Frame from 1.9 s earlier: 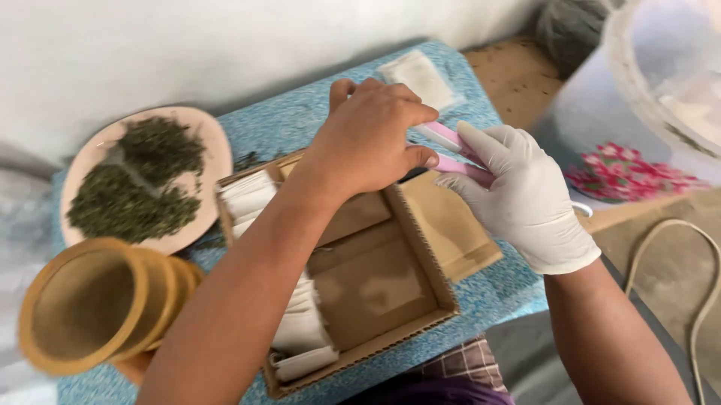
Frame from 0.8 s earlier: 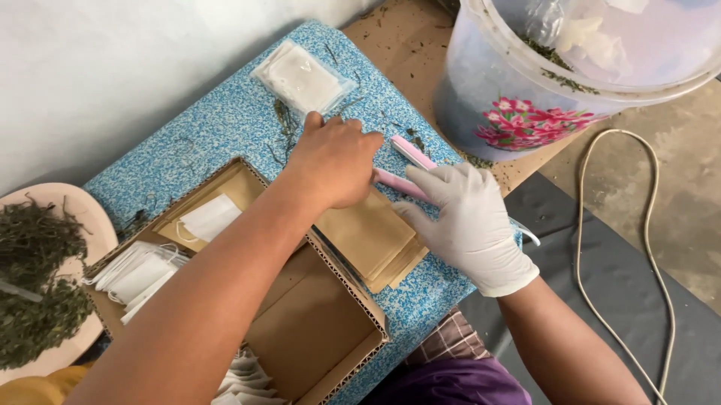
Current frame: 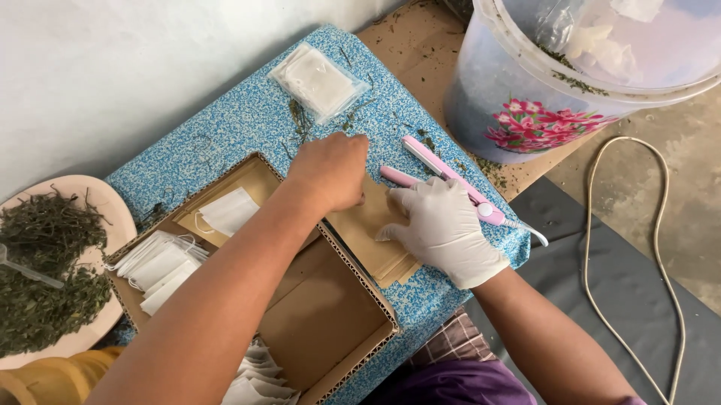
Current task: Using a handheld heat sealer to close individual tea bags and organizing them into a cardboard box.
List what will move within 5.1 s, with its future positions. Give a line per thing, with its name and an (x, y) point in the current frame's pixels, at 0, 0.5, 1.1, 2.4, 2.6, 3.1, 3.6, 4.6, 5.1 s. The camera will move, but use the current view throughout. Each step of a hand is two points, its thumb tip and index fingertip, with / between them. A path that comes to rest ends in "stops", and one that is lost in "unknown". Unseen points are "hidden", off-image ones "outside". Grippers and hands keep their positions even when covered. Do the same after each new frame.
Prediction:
brown kraft paper pouch: (367, 225) (367, 225) (366, 223) (150, 279) (152, 276) (148, 252) (114, 267) (124, 258) (129, 262)
left hand: (356, 192)/(359, 163) (350, 169)/(353, 156) (349, 167)/(355, 176) (252, 281)/(135, 227) (247, 271)/(182, 217) (228, 241)/(175, 206) (222, 238)/(142, 209) (228, 239)/(141, 210) (225, 237)/(137, 212)
right hand: (378, 237)/(393, 202) (382, 235)/(393, 198) (378, 232)/(395, 200) (200, 250)/(174, 205) (196, 260)/(155, 232) (207, 233)/(184, 170) (170, 228)/(110, 165) (180, 256)/(118, 208) (187, 245)/(134, 189)

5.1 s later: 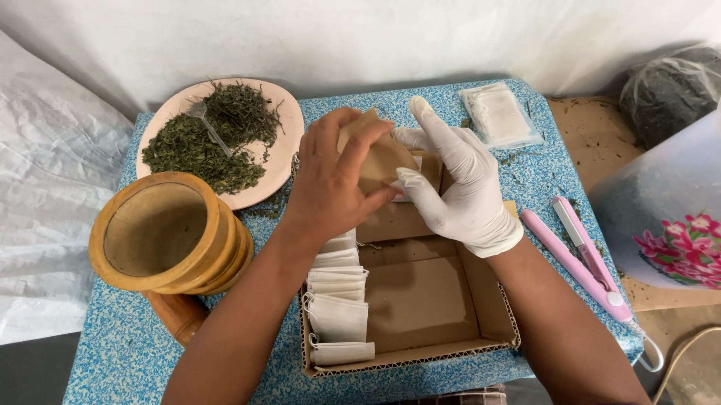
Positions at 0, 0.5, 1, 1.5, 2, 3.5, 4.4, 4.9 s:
left hand: (406, 186)/(386, 127) (404, 195)/(388, 126) (397, 192)/(397, 134) (386, 186)/(406, 137) (376, 191)/(399, 152) (388, 192)/(380, 115) (383, 194)/(383, 131) (386, 193)/(379, 128)
right hand: (404, 170)/(422, 106) (405, 160)/(421, 102) (409, 153)/(425, 104) (408, 155)/(424, 104) (403, 161)/(418, 107) (403, 161)/(427, 95) (404, 166)/(410, 110) (394, 176)/(421, 97)

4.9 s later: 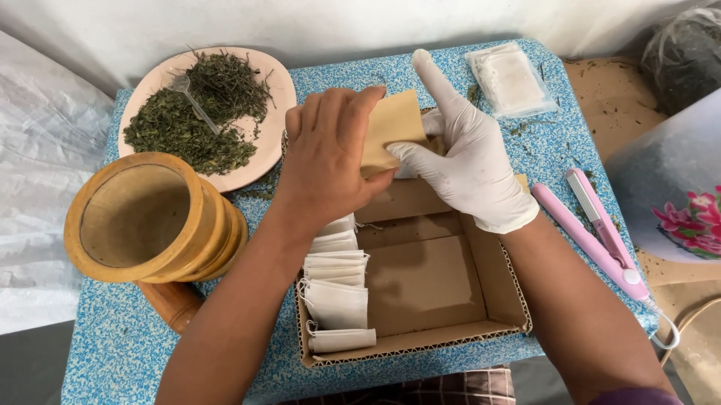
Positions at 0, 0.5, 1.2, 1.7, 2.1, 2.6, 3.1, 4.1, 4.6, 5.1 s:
brown kraft paper pouch: (383, 133) (387, 122) (391, 121) (393, 119) (392, 122) (393, 124) (397, 122) stops
left hand: (387, 170)/(377, 96) (384, 170)/(366, 84) (394, 180)/(370, 80) (393, 173)/(367, 78) (393, 178)/(370, 81) (399, 187)/(371, 84) (395, 178)/(374, 87) (396, 182)/(379, 87) (400, 185)/(373, 83) (392, 175)/(375, 85)
right hand: (395, 151)/(425, 58) (407, 129)/(432, 51) (412, 126)/(441, 46) (408, 130)/(448, 42) (411, 127)/(440, 50) (412, 127)/(441, 48) (413, 130)/(442, 48) (415, 133)/(444, 45) (413, 134)/(445, 48) (412, 133)/(451, 41)

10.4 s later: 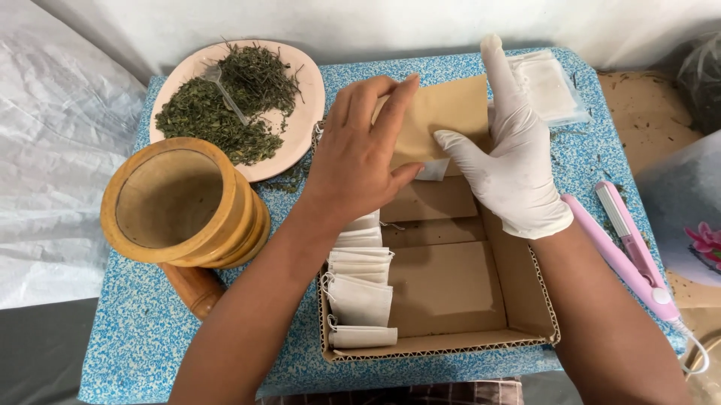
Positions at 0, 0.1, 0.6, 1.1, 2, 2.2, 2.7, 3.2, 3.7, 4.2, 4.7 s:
brown kraft paper pouch: (434, 121) (434, 123) (436, 123) (440, 119) (431, 121) (431, 121) (425, 139) (425, 140) (424, 145) (420, 147) (414, 145)
left hand: (425, 165)/(412, 82) (419, 167)/(412, 80) (427, 170)/(413, 82) (419, 179)/(411, 77) (424, 169)/(411, 80) (422, 170)/(412, 86) (431, 179)/(420, 88) (432, 180)/(423, 92) (451, 200)/(427, 97) (435, 185)/(423, 103) (448, 191)/(415, 102)
right hand: (446, 134)/(492, 44) (444, 133)/(491, 44) (440, 136)/(494, 41) (452, 128)/(512, 37) (457, 141)/(530, 30) (452, 141)/(525, 36) (441, 163)/(468, 76) (434, 164)/(475, 76) (450, 155)/(479, 64) (433, 167)/(473, 64) (474, 107)/(469, 76)

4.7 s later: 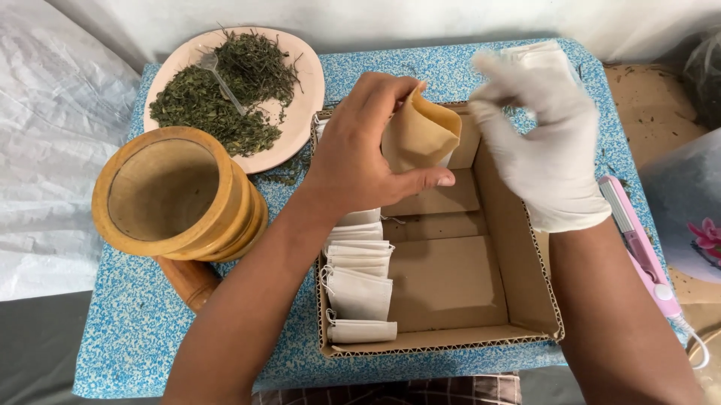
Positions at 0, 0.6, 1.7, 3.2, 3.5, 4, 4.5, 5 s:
brown kraft paper pouch: (419, 135) (416, 143) (419, 153) (420, 158) (418, 160) (416, 160) (414, 153) (415, 149)
white tea bag: hidden (452, 161) (460, 99) (459, 103) (452, 101) (448, 95) (449, 91) (445, 96)
left hand: (453, 183)/(420, 90) (449, 198)/(415, 99) (447, 207)/(417, 101) (438, 211)/(418, 116) (443, 210)/(415, 114) (446, 205)/(413, 108) (447, 192)/(406, 102) (447, 196)/(407, 95)
right hand: (481, 96)/(477, 63) (454, 131)/(456, 133) (470, 101)/(496, 37) (446, 132)/(462, 94) (449, 121)/(453, 90) (438, 122)/(451, 94) (445, 132)/(452, 113) (451, 127)/(456, 98)

